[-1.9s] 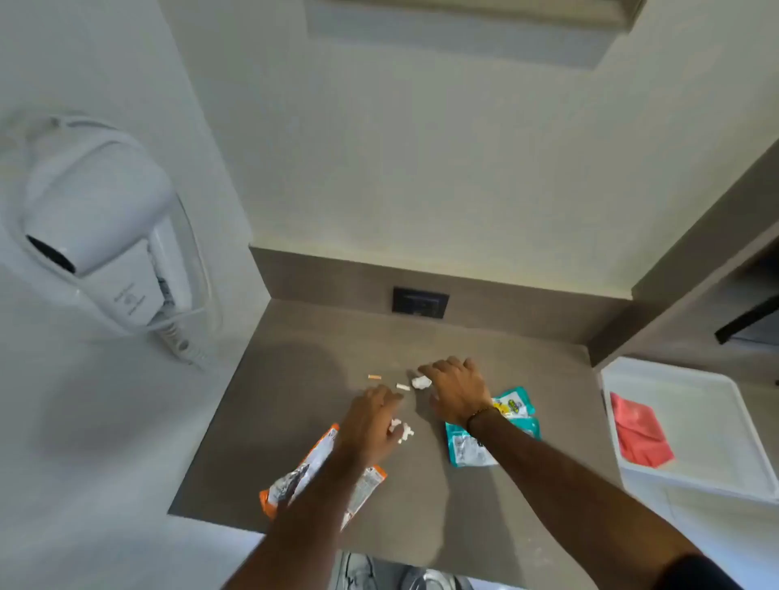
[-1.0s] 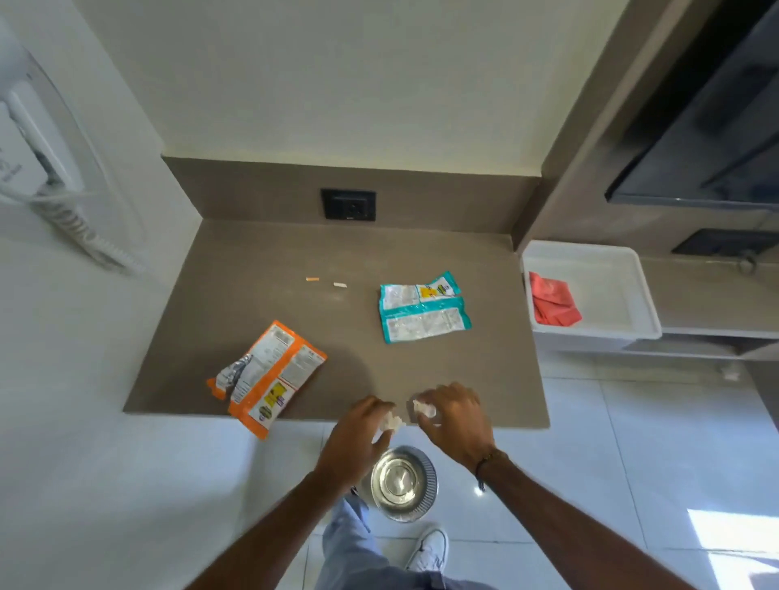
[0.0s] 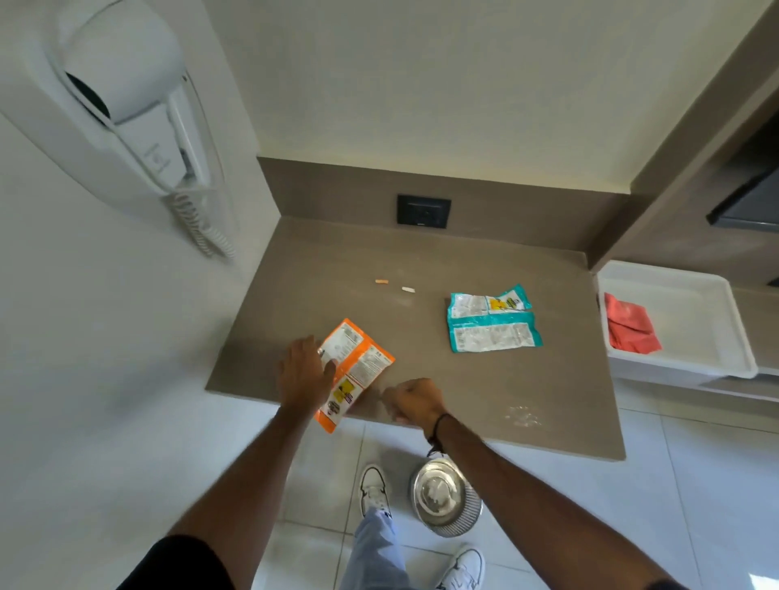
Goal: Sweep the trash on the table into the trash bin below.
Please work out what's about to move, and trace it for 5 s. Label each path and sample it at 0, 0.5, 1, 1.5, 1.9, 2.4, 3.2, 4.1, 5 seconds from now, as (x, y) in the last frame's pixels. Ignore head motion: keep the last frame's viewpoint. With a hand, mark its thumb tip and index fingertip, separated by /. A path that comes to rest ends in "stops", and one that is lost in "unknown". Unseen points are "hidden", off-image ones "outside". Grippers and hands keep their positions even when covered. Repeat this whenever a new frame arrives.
orange snack packet: (349, 369) (459, 342) (501, 348) (488, 433) (475, 496) (450, 497) (442, 496) stops
teal snack packet: (492, 321) (492, 321) (496, 295) (519, 374) (506, 480) (471, 484) (469, 494) stops
orange cigarette butt: (382, 281) (382, 281) (382, 281) (382, 281) (382, 281) (382, 281) (382, 281) (403, 359) hidden
white cigarette butt: (408, 290) (408, 290) (408, 290) (408, 290) (408, 290) (408, 290) (408, 290) (441, 343) hidden
left hand: (334, 366)/(313, 351) (439, 308)/(442, 306) (483, 330)/(486, 306) (504, 379)/(500, 367) (473, 416)/(467, 385) (471, 406)/(468, 371) (406, 345)/(391, 310) (402, 356)/(405, 356) (476, 409)/(472, 395)
right hand: (382, 394)/(387, 407) (458, 349)/(463, 347) (497, 355)/(502, 347) (550, 430)/(545, 420) (527, 519)/(520, 510) (476, 506)/(478, 502) (454, 361)/(454, 346) (443, 349)/(444, 346) (555, 425)/(550, 417)

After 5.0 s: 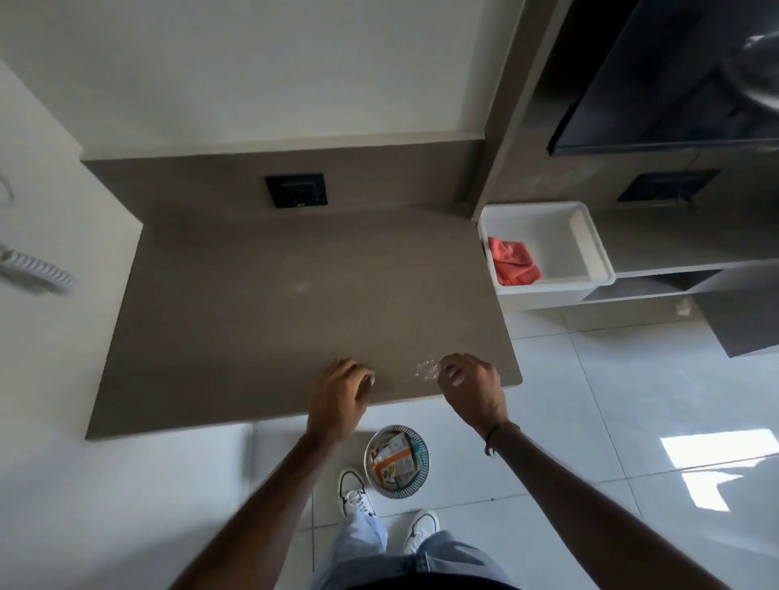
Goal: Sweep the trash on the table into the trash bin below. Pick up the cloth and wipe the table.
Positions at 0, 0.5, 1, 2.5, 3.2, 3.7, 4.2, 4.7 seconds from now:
red cloth: (512, 263) (512, 263) (521, 264) (454, 304) (456, 304) (456, 304) (456, 304) (442, 303)
round metal trash bin: (397, 461) (397, 461) (397, 461) (397, 461) (397, 461) (397, 472) (397, 477) (396, 459)
left hand: (376, 375)/(373, 362) (477, 278)/(466, 246) (534, 269)/(519, 250) (435, 322)/(447, 321) (378, 480)/(372, 478) (371, 487)/(366, 491) (367, 514)/(359, 509) (370, 478)/(370, 487)
right hand: (448, 369)/(443, 363) (514, 273)/(549, 245) (534, 263)/(535, 258) (489, 333)/(492, 325) (426, 471)/(432, 473) (425, 486)/(425, 492) (450, 478)/(447, 468) (444, 338)/(442, 285)

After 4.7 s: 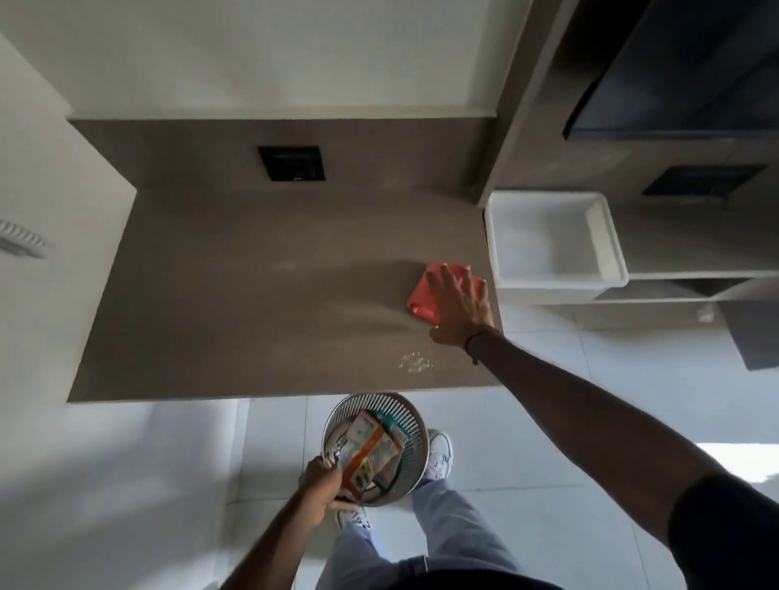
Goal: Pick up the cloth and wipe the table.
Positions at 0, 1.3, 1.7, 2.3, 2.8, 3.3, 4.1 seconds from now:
red cloth: (438, 293) (420, 376) (402, 376) (430, 348) stops
round metal trash bin: (375, 448) (360, 452) (348, 457) (370, 443) (387, 447) (390, 463) (390, 463)
left hand: (344, 465)/(344, 473) (336, 453)/(331, 454) (332, 452)/(324, 453) (344, 449)/(343, 449) (371, 457)/(366, 459) (374, 481)/(377, 472) (405, 358)/(412, 338)
right hand: (433, 331)/(437, 274) (428, 390)/(418, 385) (413, 383)/(408, 368) (426, 445)/(437, 438) (414, 467)/(415, 458) (423, 474)/(422, 465) (444, 355)/(472, 345)

